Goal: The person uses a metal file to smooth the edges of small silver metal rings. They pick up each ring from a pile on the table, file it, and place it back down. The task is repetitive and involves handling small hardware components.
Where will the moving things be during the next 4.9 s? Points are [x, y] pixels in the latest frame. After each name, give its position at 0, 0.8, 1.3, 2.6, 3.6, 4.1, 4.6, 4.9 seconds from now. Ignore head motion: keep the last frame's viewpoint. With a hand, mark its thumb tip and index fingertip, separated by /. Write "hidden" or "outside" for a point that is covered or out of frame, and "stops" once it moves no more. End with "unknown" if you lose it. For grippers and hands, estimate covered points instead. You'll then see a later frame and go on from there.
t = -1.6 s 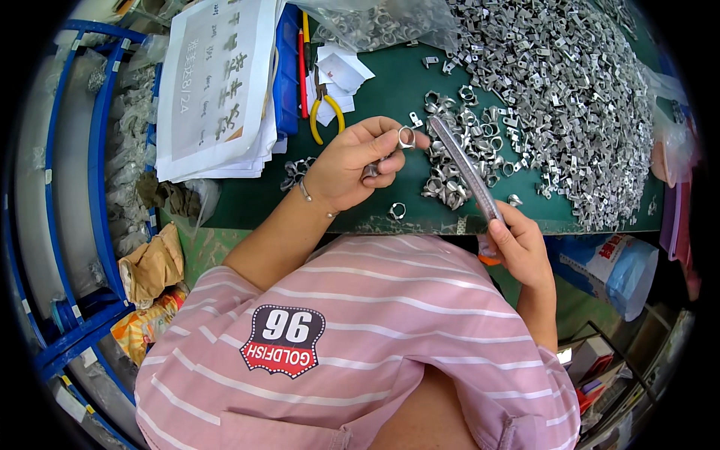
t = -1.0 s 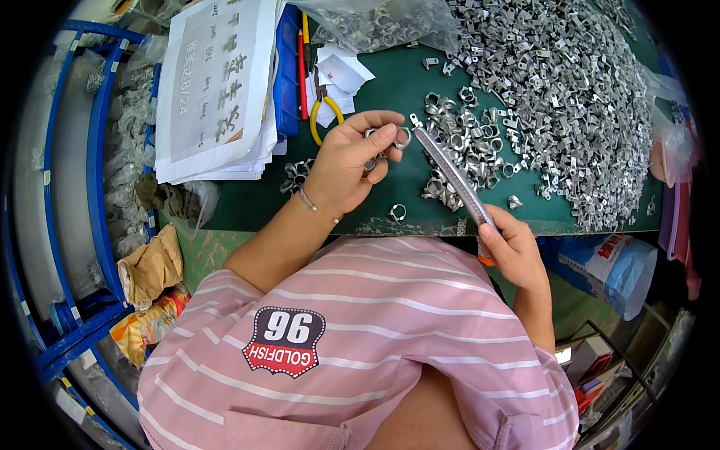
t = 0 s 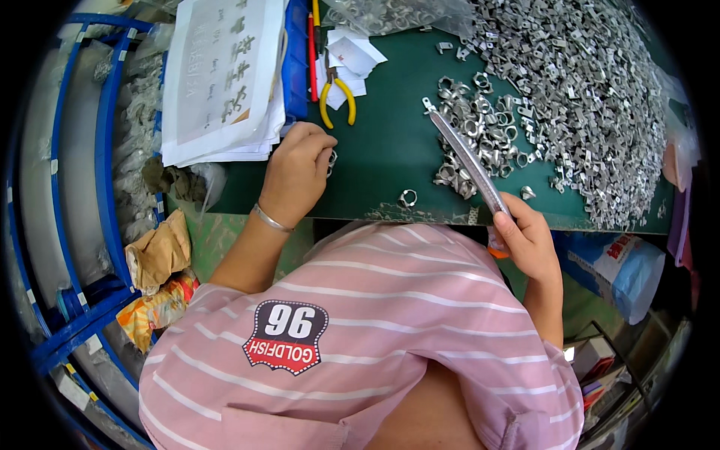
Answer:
tapered metal rod with orange handle: [471, 164] [489, 159] [481, 160] [452, 177] [513, 154] [490, 156] [489, 159] [496, 153]
silver ring: hidden [442, 153] [411, 116] [445, 163] hidden hidden hidden hidden
silver ring: hidden hidden hidden hidden [427, 169] [423, 114] [426, 125] [332, 141]
left hand: [331, 148]/[333, 140] [432, 162]/[439, 143] [391, 100]/[415, 107] [439, 178]/[442, 159] [421, 177]/[430, 163] [415, 124]/[429, 103] [418, 142]/[424, 113] [329, 148]/[331, 128]
right hand: [498, 214]/[487, 201] [508, 212]/[498, 198] [505, 211]/[493, 198] [485, 220]/[471, 213] [528, 212]/[510, 200] [509, 211]/[494, 199] [507, 214]/[494, 200] [513, 210]/[499, 199]

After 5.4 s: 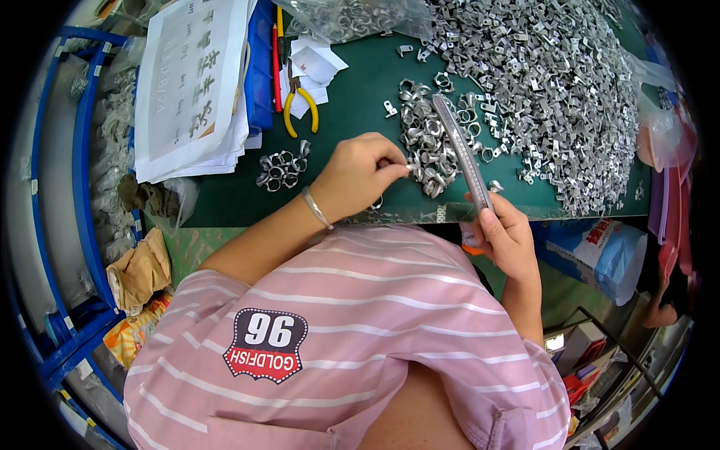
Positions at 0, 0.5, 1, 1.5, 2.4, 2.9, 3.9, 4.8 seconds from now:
tapered metal rod with orange handle: [467, 155] [457, 153] [453, 155] [437, 167] [422, 185] [465, 157] [433, 173] [454, 152]
silver ring: [411, 169] [403, 153] [389, 132] [382, 121] [410, 167] hidden hidden hidden
silver ring: hidden hidden hidden hidden hidden [415, 132] [396, 132] hidden
left hand: [403, 173]/[400, 162] [391, 143]/[401, 149] [385, 139]/[391, 119] [367, 119]/[375, 113] [403, 179]/[406, 160] [412, 133]/[407, 126] [391, 148]/[399, 123] [393, 163]/[396, 142]
right hand: [484, 210]/[470, 198] [479, 206]/[463, 194] [473, 207]/[461, 197] [464, 216]/[451, 205] [456, 224]/[441, 214] [488, 208]/[471, 198] [466, 216]/[454, 208] [485, 203]/[466, 194]

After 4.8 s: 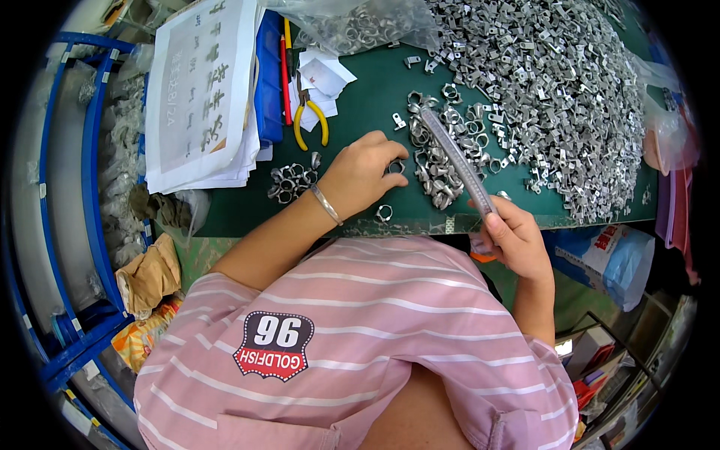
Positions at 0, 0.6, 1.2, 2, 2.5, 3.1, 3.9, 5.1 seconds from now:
tapered metal rod with orange handle: [461, 163] [455, 175] [437, 182] [459, 175] [471, 164] [448, 175] [429, 190] [464, 165]
silver ring: [395, 168] [396, 142] [405, 149] [357, 99] hidden hidden hidden hidden
silver ring: hidden hidden hidden hidden [413, 134] [392, 137] [415, 175] hidden
silver ring: hidden hidden hidden hidden hidden hidden [411, 143] [403, 131]
left hand: [401, 175]/[404, 153] [377, 136]/[399, 127] [392, 154]/[402, 138] [364, 99]/[372, 93] [404, 132]/[405, 126] [378, 123]/[395, 118] [412, 190]/[414, 164] [390, 137]/[389, 116]
right hand: [492, 213]/[473, 204] [482, 220]/[466, 213] [468, 228]/[455, 219] [487, 221]/[472, 215] [494, 215]/[477, 205] [476, 219]/[461, 211] [463, 230]/[451, 223] [489, 215]/[473, 204]

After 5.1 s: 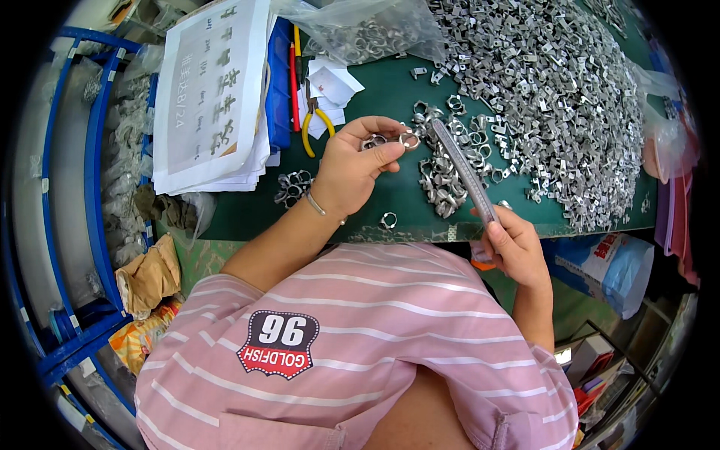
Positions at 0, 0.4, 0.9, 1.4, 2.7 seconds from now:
tapered metal rod with orange handle: [467, 174] [452, 184] [437, 193] [476, 174] [445, 184]
silver ring: [409, 141] [406, 137] [427, 181] hidden hidden
left hand: [396, 147]/[396, 126] [391, 144]/[397, 121] [421, 196]/[428, 170] [393, 113]/[389, 111] [390, 139]/[396, 115]
right hand: [490, 223]/[475, 213] [476, 229]/[465, 218] [468, 235]/[457, 225] [494, 224]/[478, 216] [472, 229]/[461, 221]

